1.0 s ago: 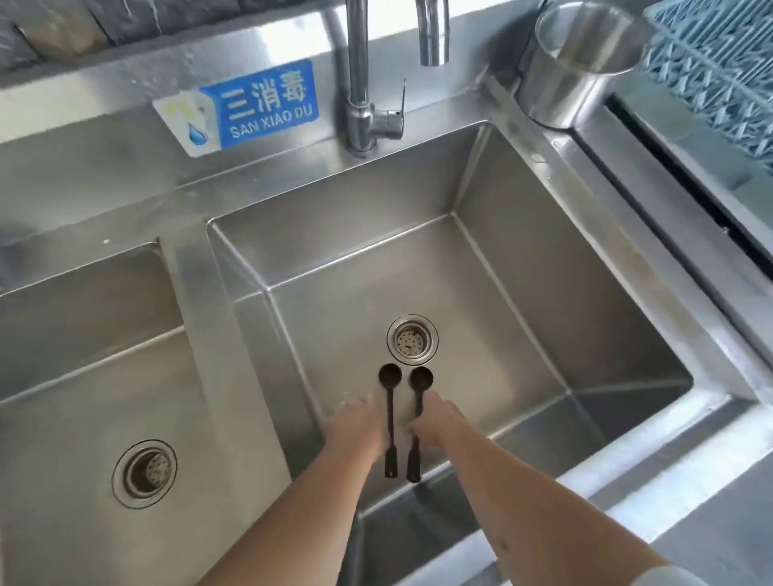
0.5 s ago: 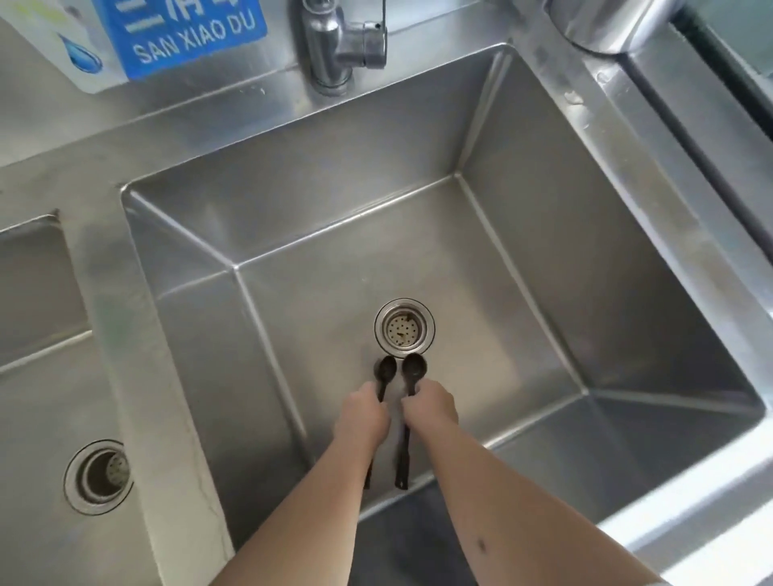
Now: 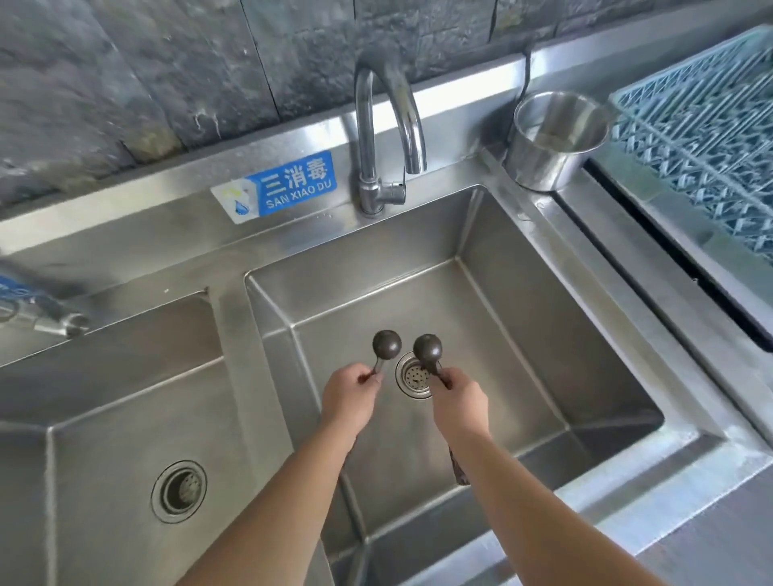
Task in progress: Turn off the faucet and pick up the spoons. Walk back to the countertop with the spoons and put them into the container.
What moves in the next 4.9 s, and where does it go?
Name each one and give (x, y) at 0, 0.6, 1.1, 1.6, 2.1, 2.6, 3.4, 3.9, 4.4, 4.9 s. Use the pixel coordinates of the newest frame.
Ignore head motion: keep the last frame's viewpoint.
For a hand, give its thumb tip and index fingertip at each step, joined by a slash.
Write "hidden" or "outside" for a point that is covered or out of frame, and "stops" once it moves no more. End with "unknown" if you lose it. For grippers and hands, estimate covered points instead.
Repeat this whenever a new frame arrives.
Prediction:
dark brown long-handled measuring spoon: (366, 389) (336, 450) outside outside hidden hidden hidden hidden hidden hidden
dark brown long-handled measuring spoon: (446, 408) (424, 444) (347, 567) outside hidden hidden hidden hidden hidden hidden
left hand: (377, 375)/(379, 388) (331, 416)/(345, 424) outside/(244, 585) outside unknown
right hand: (435, 379)/(429, 388) (413, 408)/(403, 424) (339, 529)/(318, 519) outside unknown

